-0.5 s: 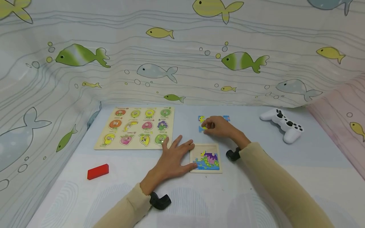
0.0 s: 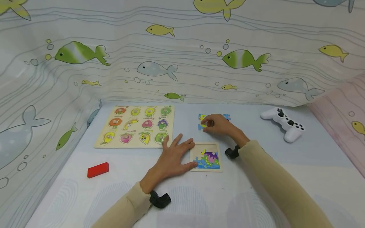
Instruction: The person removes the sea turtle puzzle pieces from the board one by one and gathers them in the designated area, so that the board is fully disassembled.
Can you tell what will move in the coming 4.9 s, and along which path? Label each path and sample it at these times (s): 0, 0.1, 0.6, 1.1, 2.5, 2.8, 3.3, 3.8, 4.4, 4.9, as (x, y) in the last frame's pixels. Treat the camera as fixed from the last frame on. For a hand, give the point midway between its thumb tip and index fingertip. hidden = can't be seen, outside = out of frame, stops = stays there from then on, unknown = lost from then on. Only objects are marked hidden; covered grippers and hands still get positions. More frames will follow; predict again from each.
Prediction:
left hand: (192, 154) (192, 154) (193, 154) (193, 154) (194, 153) (195, 154) (194, 162) (194, 163) unknown
right hand: (199, 128) (200, 127) (200, 127) (204, 131) (204, 153) (204, 152) (204, 153) (204, 152) (203, 154) (202, 156)

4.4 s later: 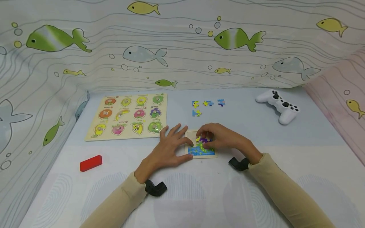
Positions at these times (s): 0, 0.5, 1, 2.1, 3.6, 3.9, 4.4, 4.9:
yellow, green and purple puzzle piece: (201, 141) (201, 142) (202, 142) (209, 133) (212, 119) (211, 117) stops
right hand: (197, 143) (196, 144) (196, 143) (206, 132) (208, 119) (208, 118) (207, 117) (205, 115)

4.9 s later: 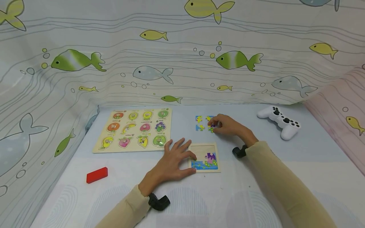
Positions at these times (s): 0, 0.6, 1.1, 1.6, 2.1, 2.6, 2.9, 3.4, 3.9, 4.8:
right hand: (208, 128) (209, 126) (212, 135) (209, 147) (209, 153) stops

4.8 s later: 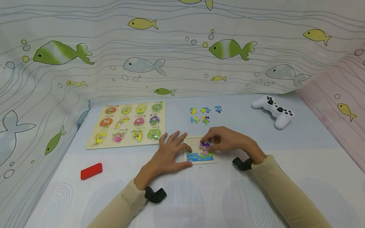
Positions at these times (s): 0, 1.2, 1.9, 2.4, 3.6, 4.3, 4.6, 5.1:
purple and pink puzzle piece: (205, 145) (217, 131) (221, 124) (219, 120) (218, 118) stops
right hand: (202, 147) (215, 132) (218, 125) (216, 122) (215, 118) (209, 119) (206, 125) (198, 143)

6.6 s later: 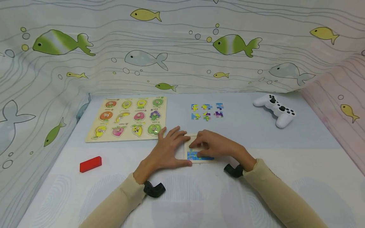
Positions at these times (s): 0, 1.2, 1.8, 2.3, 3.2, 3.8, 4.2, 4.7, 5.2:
blue wave corner puzzle piece: (192, 155) (192, 155) (192, 155) (192, 155) (197, 143) (198, 132) (197, 130) stops
right hand: (191, 153) (190, 154) (189, 155) (189, 157) (194, 143) (196, 133) (194, 129) stops

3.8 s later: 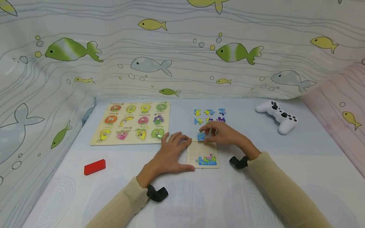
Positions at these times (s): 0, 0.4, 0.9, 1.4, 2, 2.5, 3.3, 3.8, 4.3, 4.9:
right hand: (199, 137) (197, 134) (197, 133) (196, 132) (196, 132) (202, 141) (203, 154) (200, 159) stops

